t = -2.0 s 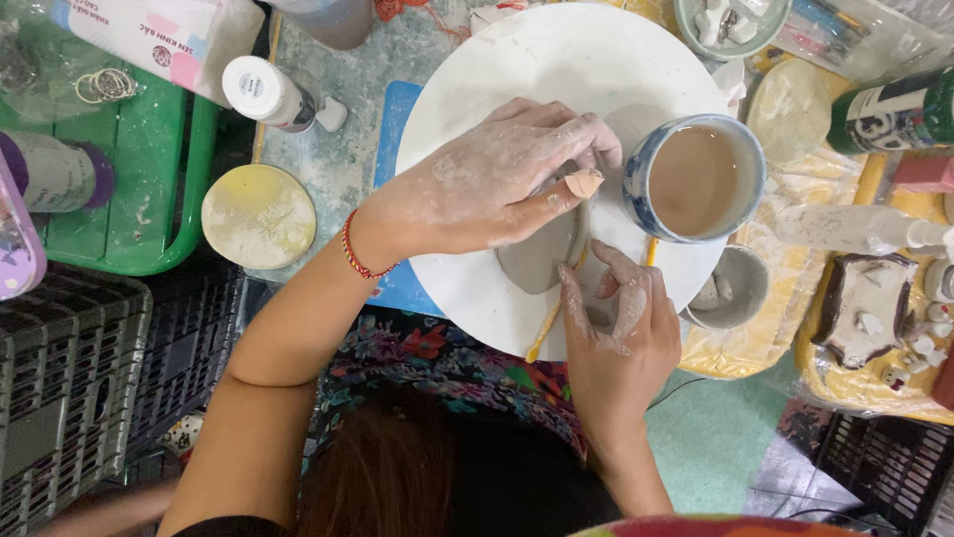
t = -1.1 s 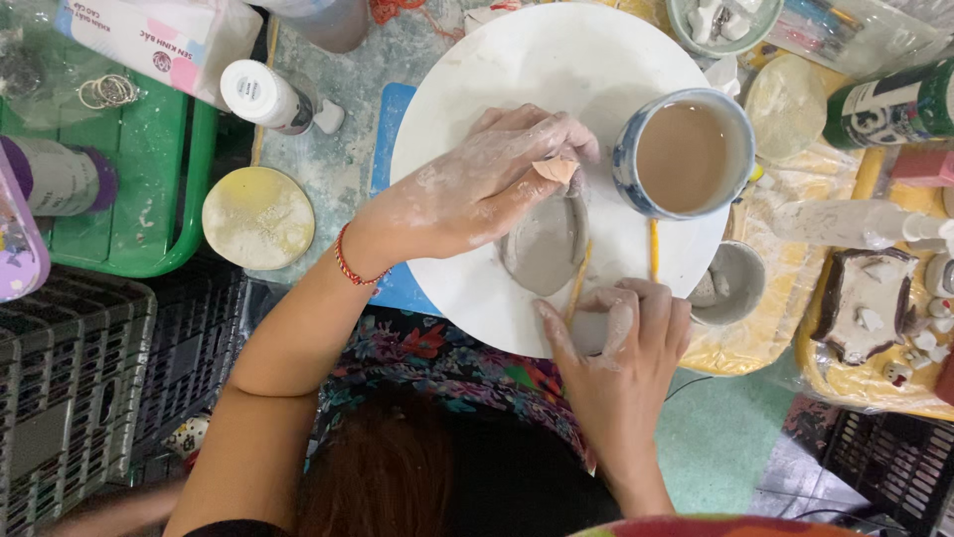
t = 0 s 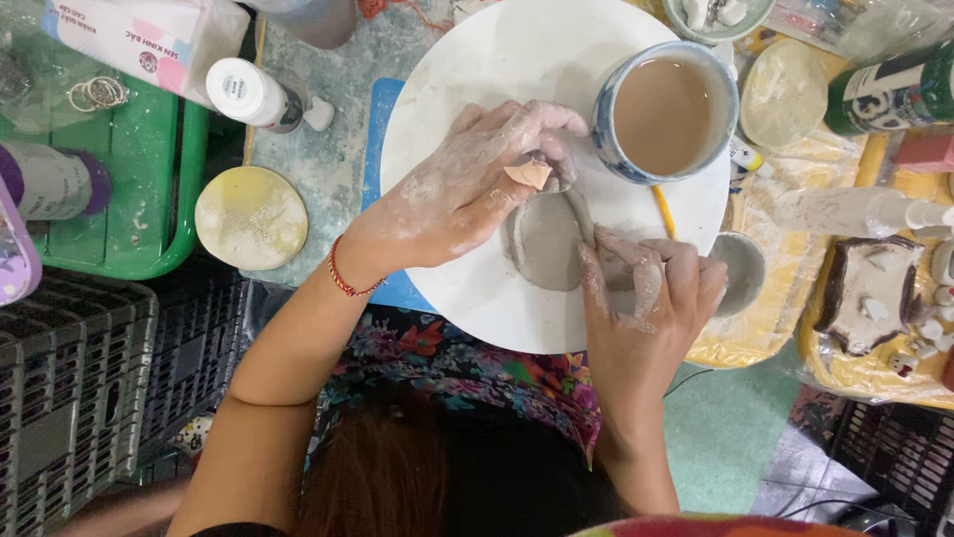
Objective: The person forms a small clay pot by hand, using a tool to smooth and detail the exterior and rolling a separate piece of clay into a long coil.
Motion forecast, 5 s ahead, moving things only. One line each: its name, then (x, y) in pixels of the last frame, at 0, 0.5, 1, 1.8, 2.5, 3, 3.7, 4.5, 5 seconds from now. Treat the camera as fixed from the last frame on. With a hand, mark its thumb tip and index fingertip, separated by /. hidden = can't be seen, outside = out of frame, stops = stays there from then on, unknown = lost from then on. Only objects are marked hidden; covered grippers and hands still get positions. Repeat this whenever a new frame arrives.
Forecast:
small gray clay pot: (549, 228) (545, 225) (545, 226) (550, 231) (555, 232) (562, 230) (573, 230) (559, 232) (560, 232)
thin yellow paintbrush: (666, 218) (666, 218) (666, 218) (666, 218) (666, 218) (666, 218) (683, 219) (730, 295) (735, 189)
left hand: (538, 185)/(566, 161) (549, 206)/(584, 137) (561, 206)/(581, 150) (576, 216)/(590, 172) (562, 201)/(577, 157) (572, 203)/(583, 155) (543, 164)/(558, 165) (549, 197)/(560, 159) (549, 190)/(560, 162)
right hand: (588, 257)/(606, 239) (587, 256)/(606, 241) (585, 255)/(604, 248) (591, 253)/(612, 255) (664, 276)/(667, 278) (650, 308)/(669, 309) (695, 208)/(718, 195) (746, 289)/(761, 280) (742, 208)/(765, 208)

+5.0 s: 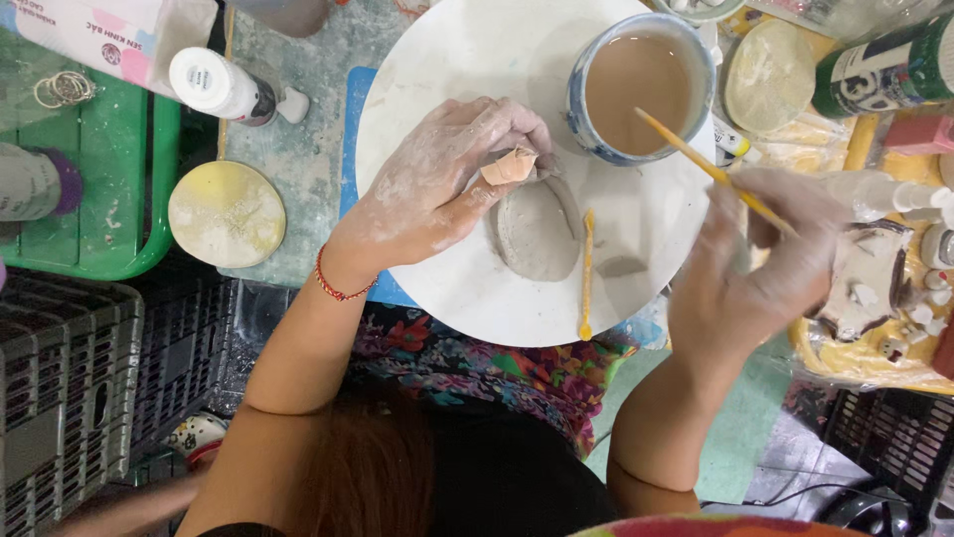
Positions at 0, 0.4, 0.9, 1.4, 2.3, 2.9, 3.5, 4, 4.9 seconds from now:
thin yellow paintbrush: (715, 173) (695, 253) (598, 243) (593, 234) (580, 245) (572, 245) (575, 244) (582, 239) (613, 274)
left hand: (524, 178)/(536, 148) (523, 166)/(534, 151) (523, 179)/(533, 144) (514, 166)/(533, 142) (513, 162)/(534, 146) (514, 164)/(535, 151) (515, 174)/(537, 150) (512, 167)/(533, 145) (510, 192)/(539, 160)
right hand: (725, 193)/(748, 192) (719, 257)/(751, 259) (600, 251)/(616, 254) (599, 242)/(610, 243) (579, 256)/(591, 254) (580, 275)/(589, 266) (582, 272)/(590, 258) (588, 256)/(594, 248) (621, 288)/(635, 284)

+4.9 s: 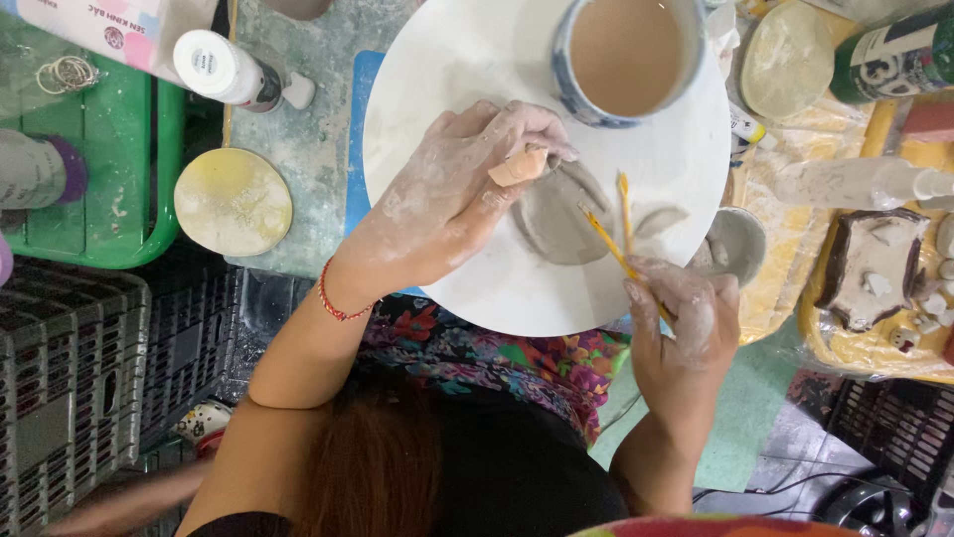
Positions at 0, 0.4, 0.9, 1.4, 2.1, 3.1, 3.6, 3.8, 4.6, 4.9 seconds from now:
small gray clay pot: (562, 209) (574, 206) (585, 203) (581, 202) (579, 203) (579, 204) (579, 204) (578, 205) (586, 207) (587, 209)
yellow double-ended sculpting tool: (628, 231) (628, 231) (662, 203) (691, 116) stops
thin yellow paintbrush: (626, 264) (656, 232) (692, 227) (687, 192) (635, 194) (634, 202) (649, 216) (627, 202) (650, 211) (644, 208)
left hand: (523, 179)/(554, 147) (541, 185)/(539, 181) (554, 184)/(556, 162) (552, 179)/(542, 166) (557, 177)/(544, 160) (552, 173)/(545, 159) (552, 173)/(541, 158) (551, 176)/(545, 154) (580, 188)/(542, 173) (587, 186)/(566, 173)
right hand: (634, 278)/(648, 275) (669, 239)/(681, 240) (679, 247)/(696, 245) (700, 208)/(709, 196) (653, 214)/(659, 207) (644, 217)/(653, 214) (661, 230)/(667, 228) (638, 216)/(645, 213) (667, 219)/(675, 226) (667, 216)/(669, 219)

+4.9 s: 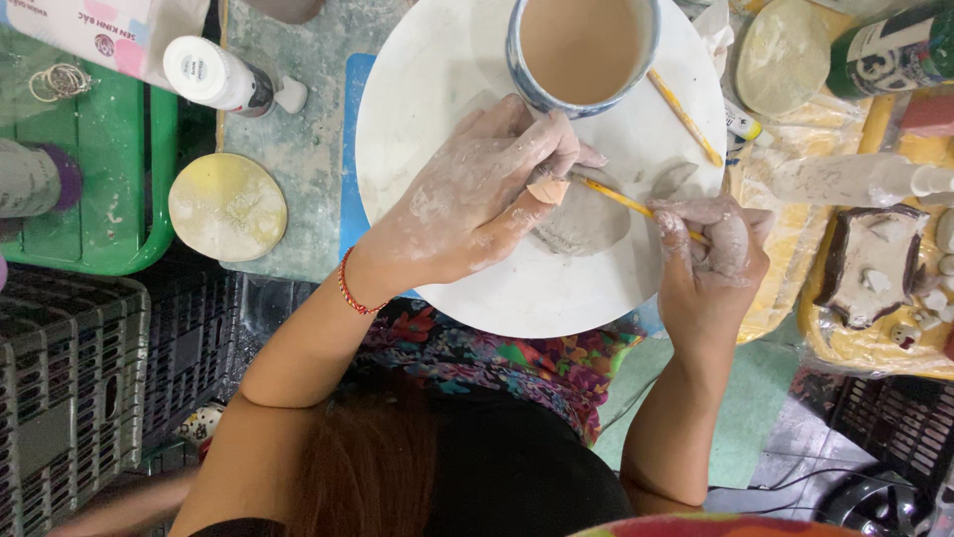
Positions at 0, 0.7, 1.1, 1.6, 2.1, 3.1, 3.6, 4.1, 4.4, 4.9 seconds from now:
small gray clay pot: (578, 212) (581, 211) (585, 212) (591, 216) (589, 215) (614, 220) (617, 222) (624, 225) stops
thin yellow paintbrush: (639, 207) (640, 211) (643, 210) (642, 208) (658, 227) (656, 217) (662, 224) (666, 218) stops
left hand: (577, 190)/(557, 175) (574, 190)/(564, 180) (572, 179)/(552, 173) (572, 188)/(552, 173) (577, 201)/(576, 182) (598, 231)/(628, 176) (600, 238)/(632, 175) (609, 247)/(620, 181) (608, 247)/(621, 178) (603, 248)/(614, 185)
right hand: (663, 216)/(664, 219) (651, 226)/(667, 223) (654, 223)/(672, 217) (649, 222)/(664, 218) (665, 238)/(677, 242) (662, 229)/(674, 232) (669, 234)/(680, 240) (678, 232)/(689, 232) (678, 228)/(694, 217) (688, 238)/(703, 231)

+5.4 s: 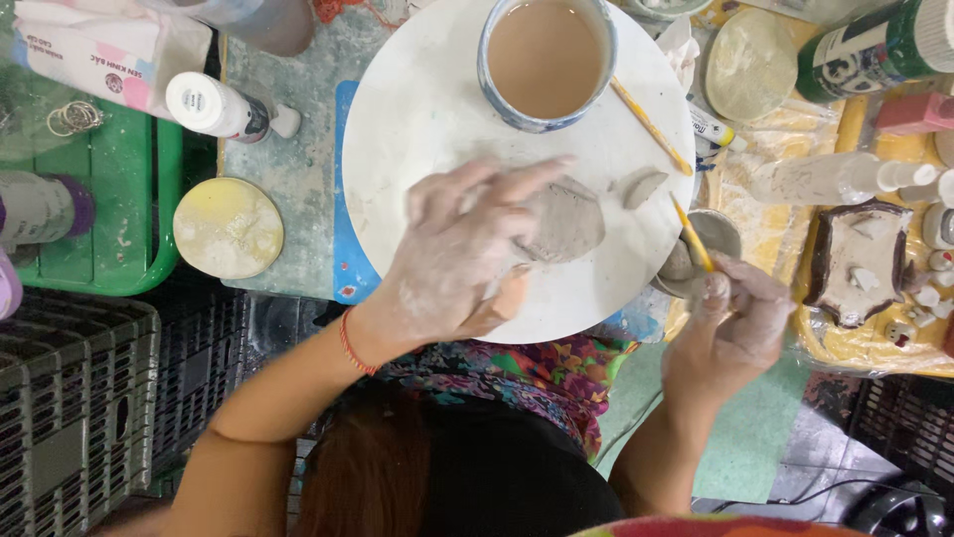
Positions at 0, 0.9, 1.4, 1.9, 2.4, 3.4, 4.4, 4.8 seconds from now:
blue and white ceramic cup: (546, 58) (546, 58) (622, 222) (620, 231) (588, 8) (556, 34) (617, 79) (617, 79)
small gray clay pot: (559, 219) (559, 219) (559, 219) (559, 219) (559, 219) (559, 219) (483, 137) (482, 134)
thin yellow paintbrush: (698, 248) (703, 258) (663, 251) (711, 276) (768, 209) (639, 193) (569, 207) (576, 188)
left hand: (531, 262)/(525, 227) (482, 223)/(462, 140) (624, 324)/(619, 150) (633, 304)/(639, 141) (606, 90)/outside (565, 134)/outside (488, 190)/(483, 162) (498, 197)/(497, 176)
right hand: (720, 274)/(730, 266) (719, 276)/(736, 290) (679, 253)/(693, 268) (747, 275)/(762, 288) (796, 244)/(805, 247) (643, 203)/(667, 190) (585, 219)/(594, 208) (597, 200)/(604, 181)

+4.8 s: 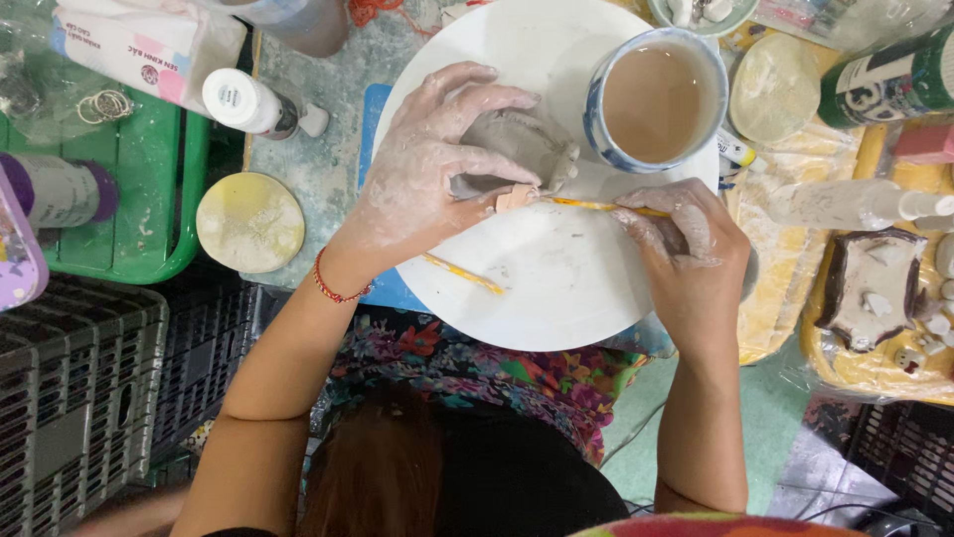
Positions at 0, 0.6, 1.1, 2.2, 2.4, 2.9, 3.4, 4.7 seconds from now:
thin yellow paintbrush: (604, 206) (613, 199) (620, 199) (592, 198) (606, 201) (610, 219) (578, 205) (575, 227)
left hand: (529, 211)/(530, 191) (530, 210)/(529, 193) (519, 201)/(518, 186) (527, 202)/(515, 187) (527, 201)/(514, 186) (523, 207)/(514, 187) (523, 205)/(515, 189) (503, 214)/(520, 189)
right hand: (624, 218)/(632, 201) (633, 208)/(643, 193) (644, 209)/(654, 197) (621, 210)/(631, 195) (637, 211)/(643, 204) (633, 231)/(641, 219) (602, 216)/(607, 200) (602, 239)/(609, 227)

